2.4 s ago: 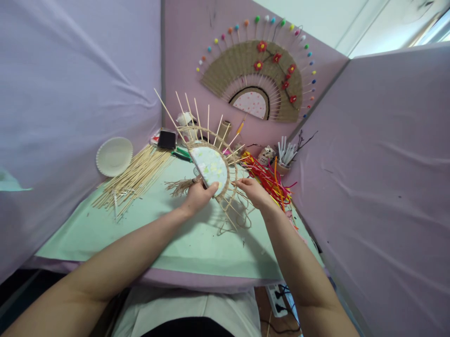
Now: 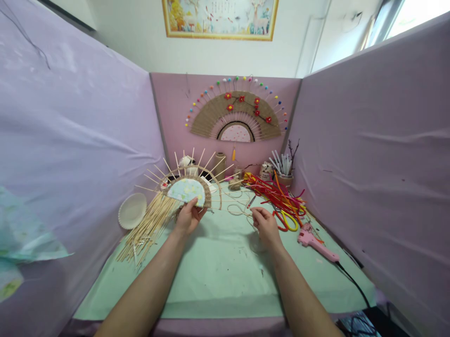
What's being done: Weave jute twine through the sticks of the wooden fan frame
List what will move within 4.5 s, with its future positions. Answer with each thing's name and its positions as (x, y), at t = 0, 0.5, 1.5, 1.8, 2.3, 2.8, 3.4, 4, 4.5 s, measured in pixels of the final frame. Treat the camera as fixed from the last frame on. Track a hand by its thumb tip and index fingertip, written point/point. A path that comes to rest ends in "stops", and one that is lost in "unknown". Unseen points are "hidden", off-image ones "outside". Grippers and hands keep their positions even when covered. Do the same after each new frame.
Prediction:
wooden stick fan frame: (190, 183) (191, 185) (218, 190) (219, 194) (220, 194) (217, 193) (219, 195) (222, 203) (219, 199)
jute twine strand: (244, 213) (240, 216) (246, 216) (248, 219) (251, 221) (249, 219) (253, 226) (249, 221) (252, 220)
left hand: (198, 198)/(197, 192) (200, 198)/(198, 192) (223, 207)/(224, 204) (226, 212)/(230, 209) (228, 214)/(238, 210) (223, 213)/(234, 206) (228, 216)/(237, 209) (231, 218)/(237, 212) (229, 214)/(240, 210)
right hand: (251, 209)/(251, 211) (236, 224)/(237, 228) (245, 213)/(243, 216) (249, 212)/(248, 215) (249, 212)/(248, 216) (249, 213)/(249, 219) (253, 212)/(255, 213) (251, 211)/(252, 213) (254, 211)/(257, 215)

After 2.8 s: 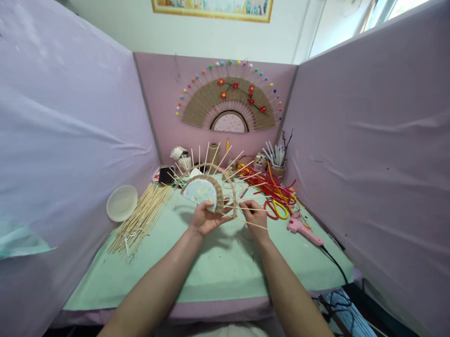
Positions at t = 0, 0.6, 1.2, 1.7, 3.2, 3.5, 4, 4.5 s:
wooden stick fan frame: (209, 184) (212, 187) (214, 194) (212, 190) (210, 187) (216, 189) (221, 190) (211, 187)
jute twine strand: (240, 209) (245, 216) (241, 211) (244, 210) (250, 217) (249, 217) (249, 213) (249, 217)
left hand: (215, 204)/(227, 197) (221, 206)/(229, 199) (224, 209)/(229, 203) (221, 205)/(232, 201) (218, 203)/(228, 200) (221, 208)/(233, 202) (223, 213)/(237, 206) (218, 206)/(229, 200)
right hand: (240, 203)/(241, 209) (245, 202)/(247, 203) (243, 201)/(244, 204) (246, 201)/(249, 205) (269, 197)/(270, 196) (258, 199)/(261, 195) (258, 200)/(260, 196) (279, 195)/(280, 197)

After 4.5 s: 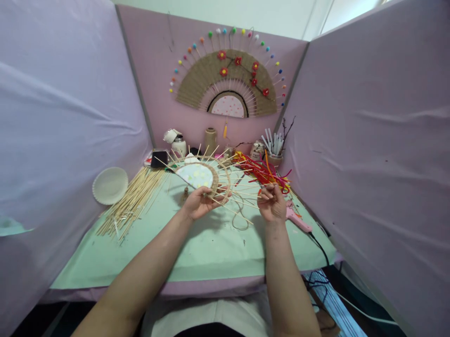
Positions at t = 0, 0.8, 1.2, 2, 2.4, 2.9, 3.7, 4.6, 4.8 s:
wooden stick fan frame: (205, 172) (209, 172) (212, 173) (220, 177) (215, 176) (214, 175) (226, 181) (202, 182) (208, 187)
jute twine strand: (243, 204) (244, 204) (243, 205) (245, 205) (245, 205) (245, 205) (250, 195) (241, 201) (241, 203)
left hand: (212, 192)/(223, 186) (213, 194)/(226, 188) (214, 196)/(228, 190) (213, 201)/(232, 195) (211, 196)/(228, 189) (211, 196)/(226, 189) (215, 209)/(235, 203) (184, 209)/(204, 202) (187, 218)/(208, 212)
right hand: (274, 183)/(275, 185) (271, 183)/(278, 182) (266, 184)/(271, 181) (262, 186)/(266, 182) (274, 184)/(280, 182) (277, 185)/(282, 182) (256, 187)/(260, 182) (260, 186)/(262, 183) (252, 187)/(255, 184)

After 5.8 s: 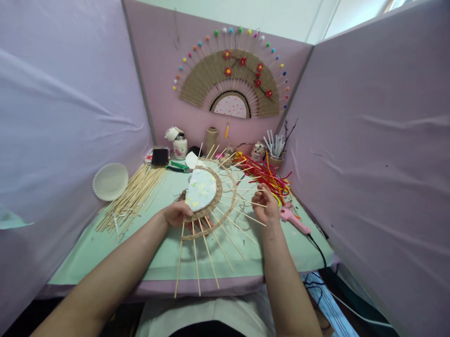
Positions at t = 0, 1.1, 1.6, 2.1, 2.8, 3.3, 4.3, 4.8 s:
wooden stick fan frame: (213, 191) (223, 208) (228, 206) (220, 224) (221, 223) (223, 220) (202, 225) (204, 232)
jute twine strand: (243, 204) (238, 191) (240, 202) (228, 192) (229, 194) (231, 194) (240, 200) (238, 197)
left hand: (190, 215)/(213, 212) (195, 230)/(211, 234) (216, 217)/(218, 227) (205, 195)/(199, 197) (212, 209)/(206, 183) (211, 199)/(204, 182) (203, 196)/(205, 196) (206, 201)/(209, 199)
right hand: (261, 188)/(264, 185) (244, 191)/(247, 184) (241, 193)/(240, 187) (236, 197)/(234, 193) (240, 192)/(237, 188) (243, 193)/(239, 186) (263, 185)/(266, 185) (247, 191)/(250, 189)

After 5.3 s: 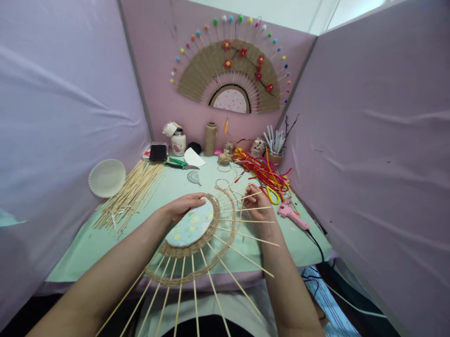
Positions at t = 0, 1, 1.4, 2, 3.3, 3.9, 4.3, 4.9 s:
wooden stick fan frame: (204, 234) (207, 237) (199, 228) (201, 229) (206, 234) (208, 239) (204, 226) (223, 224)
jute twine strand: (236, 194) (233, 190) (228, 182) (224, 178) (225, 182) (228, 182) (225, 180) hidden
left hand: (208, 202)/(213, 201) (210, 205)/(216, 204) (201, 195)/(209, 191) (200, 195)/(207, 190) (208, 203)/(214, 202) (213, 208)/(217, 211) (206, 195)/(208, 196) (212, 195)/(211, 191)
right hand: (249, 187)/(252, 187) (248, 186)/(253, 186) (227, 176)/(227, 177) (226, 168)/(228, 176) (221, 177)/(221, 181) (235, 172)/(236, 174) (233, 171)/(234, 174) unknown

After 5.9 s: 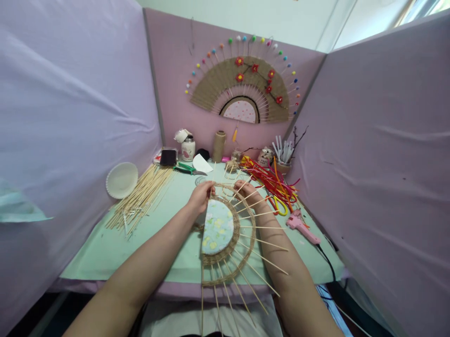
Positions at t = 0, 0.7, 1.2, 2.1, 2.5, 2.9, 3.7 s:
jute twine strand: (231, 186) (233, 184) (236, 181) (232, 174) (231, 173) (237, 191) (236, 189)
left hand: (216, 182)/(214, 184) (217, 182)/(217, 180) (218, 183)/(218, 181) (219, 182)/(220, 180) (219, 181)/(220, 179) (219, 182)/(221, 179) (214, 183)/(214, 179)
right hand: (235, 185)/(238, 188) (239, 177)/(241, 179) (239, 172)/(243, 175) (240, 168)/(242, 167) (237, 167)/(239, 166) (243, 198)/(244, 196) (246, 193)/(246, 193)

